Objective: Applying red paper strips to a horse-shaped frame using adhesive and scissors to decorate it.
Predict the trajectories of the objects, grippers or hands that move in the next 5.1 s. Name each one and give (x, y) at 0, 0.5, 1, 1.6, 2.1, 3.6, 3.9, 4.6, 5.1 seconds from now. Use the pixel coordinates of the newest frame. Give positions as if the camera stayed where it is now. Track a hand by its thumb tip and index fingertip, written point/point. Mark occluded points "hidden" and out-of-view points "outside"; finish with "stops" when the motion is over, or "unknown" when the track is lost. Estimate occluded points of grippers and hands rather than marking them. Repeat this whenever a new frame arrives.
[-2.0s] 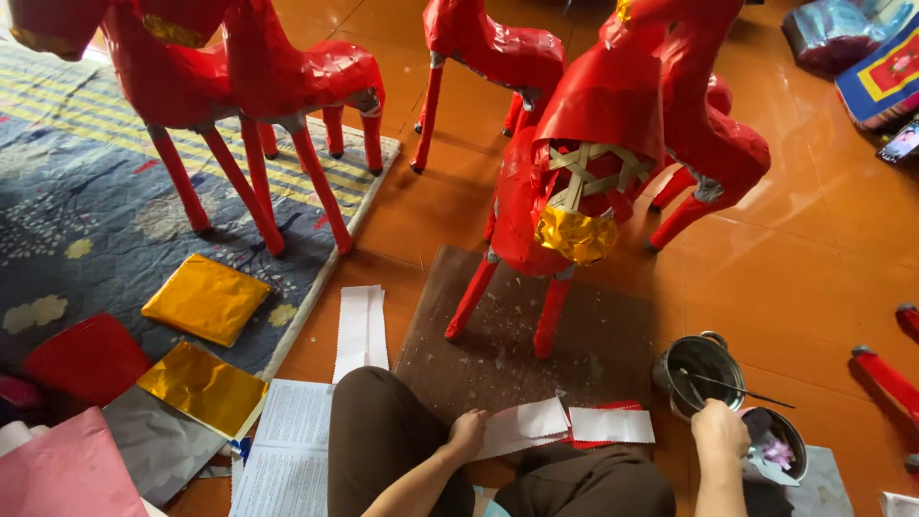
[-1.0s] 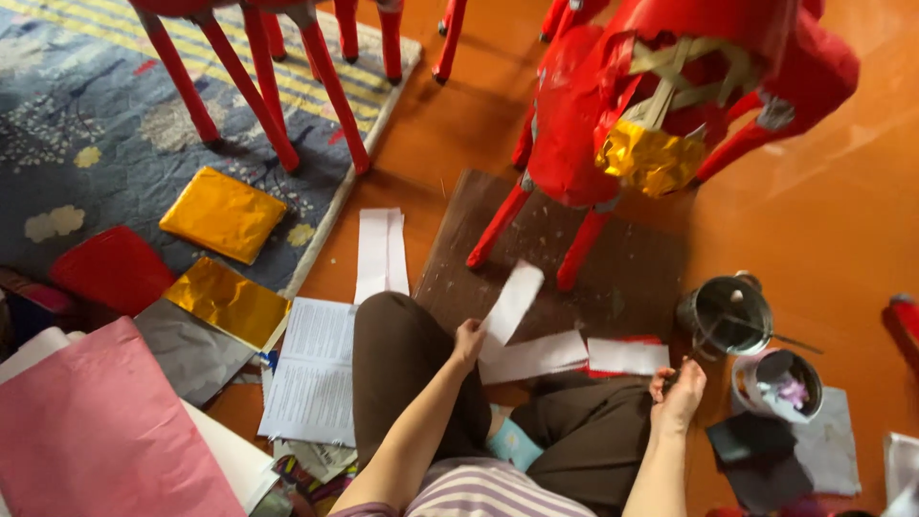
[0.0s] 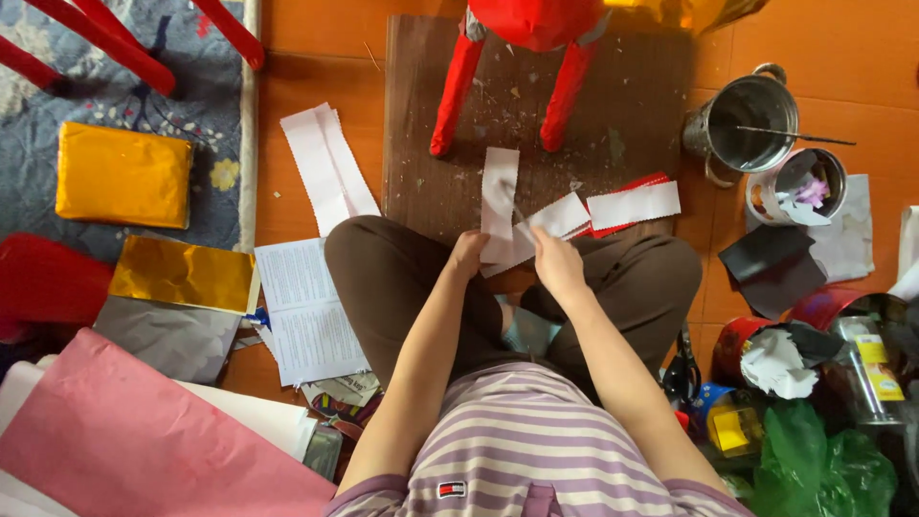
thin glue brush: (521, 217) (520, 271) (528, 280) (501, 192) (529, 194) (746, 180) stops
red paper strip with white back: (498, 201) (495, 197) (493, 196) (494, 210) (497, 207) (506, 199) (517, 200) (515, 203) (576, 48)
left hand: (496, 234)/(497, 233) (488, 225)/(489, 220) (491, 221)/(495, 215) (489, 232)/(487, 229) (496, 230)/(499, 227) (502, 228)/(509, 228) (502, 218)/(514, 225) (510, 231)/(500, 199) (442, 111)/(446, 75)
right hand: (538, 243)/(531, 232) (557, 304)/(545, 291) (563, 307)/(550, 295) (522, 231)/(515, 209) (550, 234)/(540, 210) (625, 213)/(630, 183) (546, 227)/(547, 227) (547, 230)/(541, 229) (874, 100)/(873, 69)

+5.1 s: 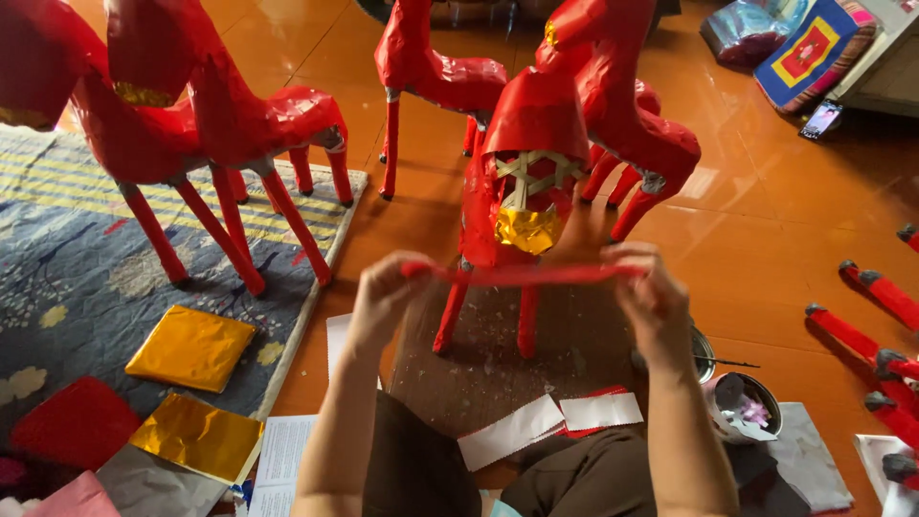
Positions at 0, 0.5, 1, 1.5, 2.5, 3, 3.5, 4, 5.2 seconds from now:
thin glue brush: (674, 382) (674, 382) (674, 382) (674, 382) (674, 382) (674, 382) (672, 360) (663, 379) (484, 363)
red paper strip with white back: (520, 274) (538, 157) (536, 158) (527, 160) (517, 168) stops
red paper strip with white back: (511, 432) (511, 432) (511, 432) (511, 432) (511, 432) (511, 432) (511, 432) (535, 440) (480, 389)
left hand: (435, 280)/(438, 263) (427, 129)/(441, 162) (463, 122)/(477, 136) (465, 119)/(481, 137) (469, 169)/(464, 132) (470, 192)/(447, 155) (467, 383)/(463, 378) (503, 462)/(493, 449) (479, 420)/(476, 419)
right hand: (612, 276)/(609, 266) (639, 145)/(622, 186) (602, 139)/(592, 138) (584, 154)/(580, 147) (527, 186)/(576, 158) (534, 212)/(547, 197) (655, 378)/(666, 374) (657, 404)/(663, 398) (506, 390)/(496, 378)

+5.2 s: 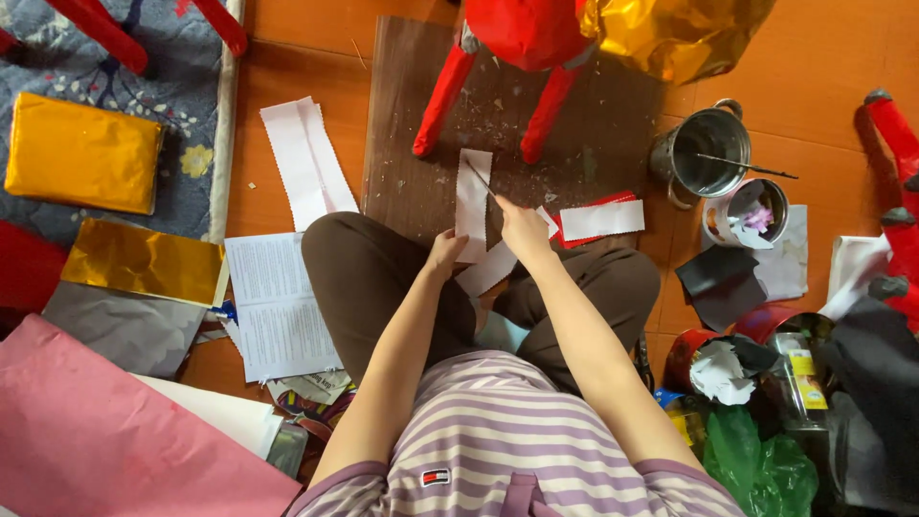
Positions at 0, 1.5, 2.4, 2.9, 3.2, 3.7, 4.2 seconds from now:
thin glue brush: (481, 180) (469, 181) (689, 195) stops
red paper strip with white back: (472, 204) (464, 209) (477, 204) (503, 183) (492, 180) (612, 14) outside
left hand: (470, 235)/(466, 231) (460, 239)/(462, 236) (473, 226)/(479, 224) (489, 174)/(504, 183) (507, 212)/(551, 194) outside outside
right hand: (508, 216)/(496, 200) (488, 228)/(478, 203) (623, 250)/(634, 237) (597, 186)/(606, 155) (548, 201)/(550, 199) (888, 23)/(861, 50) outside

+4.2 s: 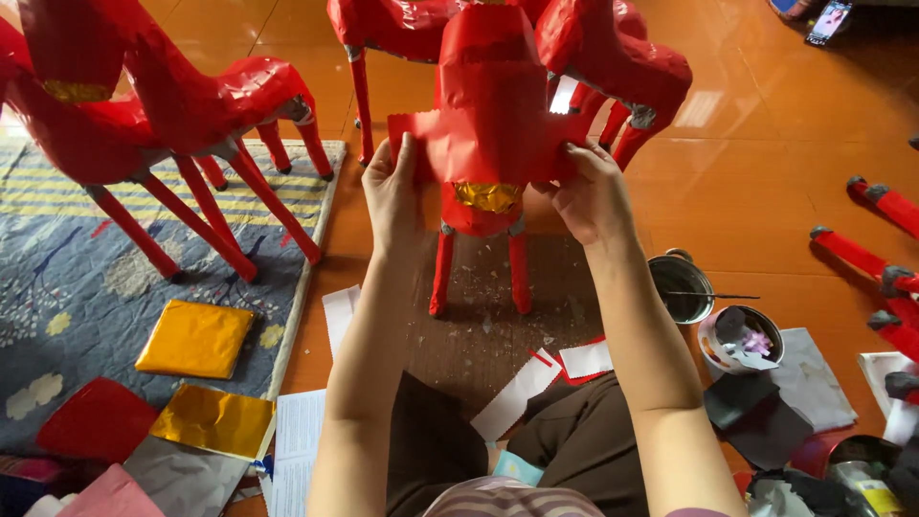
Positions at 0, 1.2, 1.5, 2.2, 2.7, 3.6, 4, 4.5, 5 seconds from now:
red paper strip with white back: (515, 396) (515, 396) (515, 396) (515, 396) (515, 396) (515, 396) (533, 385) stops
left hand: (409, 138)/(415, 141) (418, 98)/(440, 111) (425, 106)/(444, 110) (443, 148)/(416, 112) (451, 171)/(429, 142) (502, 423)/(488, 409) (503, 420)/(490, 415) (509, 403)/(499, 394) (507, 382)/(502, 384)
right hand: (567, 145)/(563, 139) (555, 115)/(539, 138) (548, 114)/(534, 127) (554, 151)/(558, 110) (550, 156)/(531, 129) (631, 351)/(603, 356) (676, 330)/(680, 324) (647, 337)/(637, 336) (666, 336)/(648, 331)

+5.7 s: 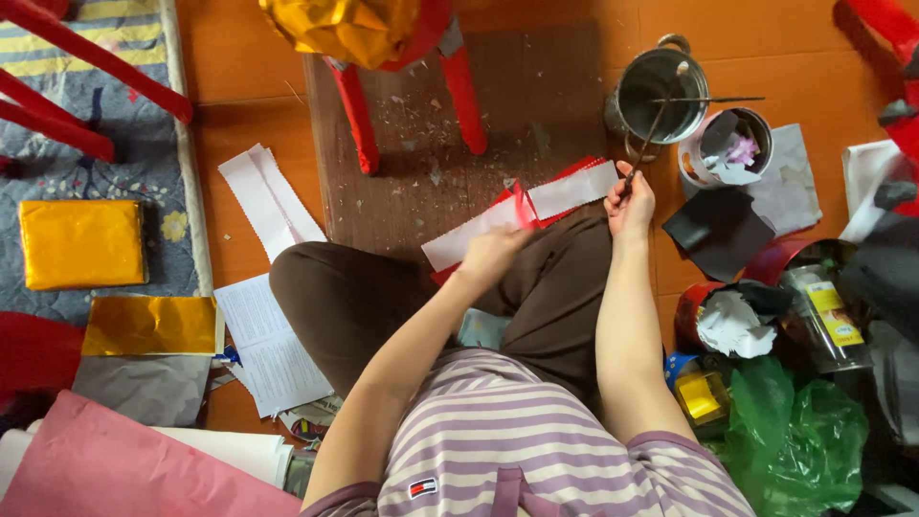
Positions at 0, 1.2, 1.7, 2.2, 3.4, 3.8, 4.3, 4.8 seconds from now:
thin glue brush: (649, 135) (446, 255) (458, 282) (441, 202) (637, 160) stops
red paper strip with white back: (474, 236) (430, 210) (457, 212) (441, 221) (427, 186) (360, 202) (318, 14) outside
left hand: (505, 241)/(508, 240) (451, 252)/(444, 249) (443, 251)/(442, 246) (441, 253)/(441, 255) (412, 187)/(423, 190) (383, 203)/(430, 172) (147, 45)/(156, 26) outside
right hand: (640, 169)/(621, 162) (472, 281)/(464, 269) (489, 313)/(478, 299) (468, 242)/(455, 223) (553, 153)/(551, 126) (411, 188)/(410, 188) outside outside

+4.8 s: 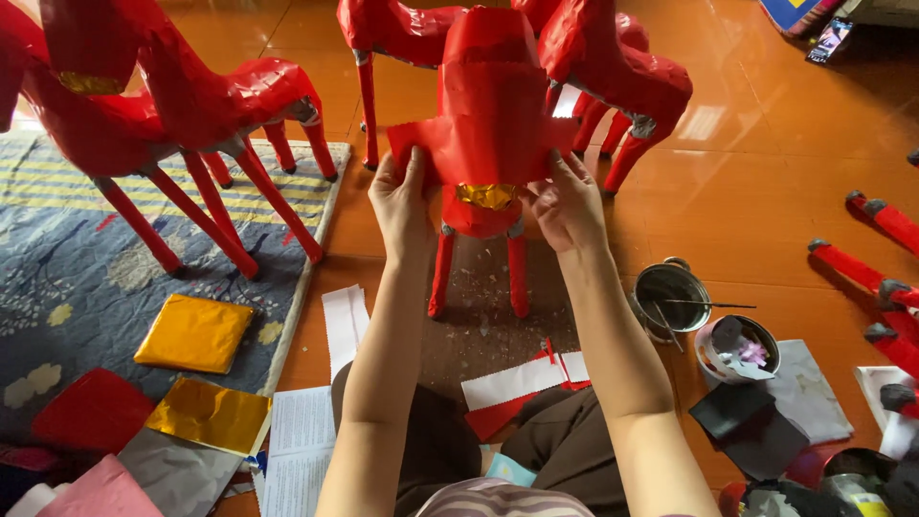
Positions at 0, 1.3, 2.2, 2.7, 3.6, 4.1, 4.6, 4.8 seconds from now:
left hand: (415, 150)/(415, 145) (437, 133)/(432, 111) (453, 146)/(443, 122) (422, 153)/(423, 131) (426, 124)/(469, 128) (410, 133)/(450, 124) (426, 128)/(473, 132) (426, 124)/(463, 143)
right hand: (552, 156)/(549, 153) (529, 148)/(527, 151) (510, 161)/(512, 151) (526, 163)/(527, 140) (552, 147)/(541, 102) (546, 176)/(548, 127) (526, 178)/(532, 139) (500, 186)/(509, 165)

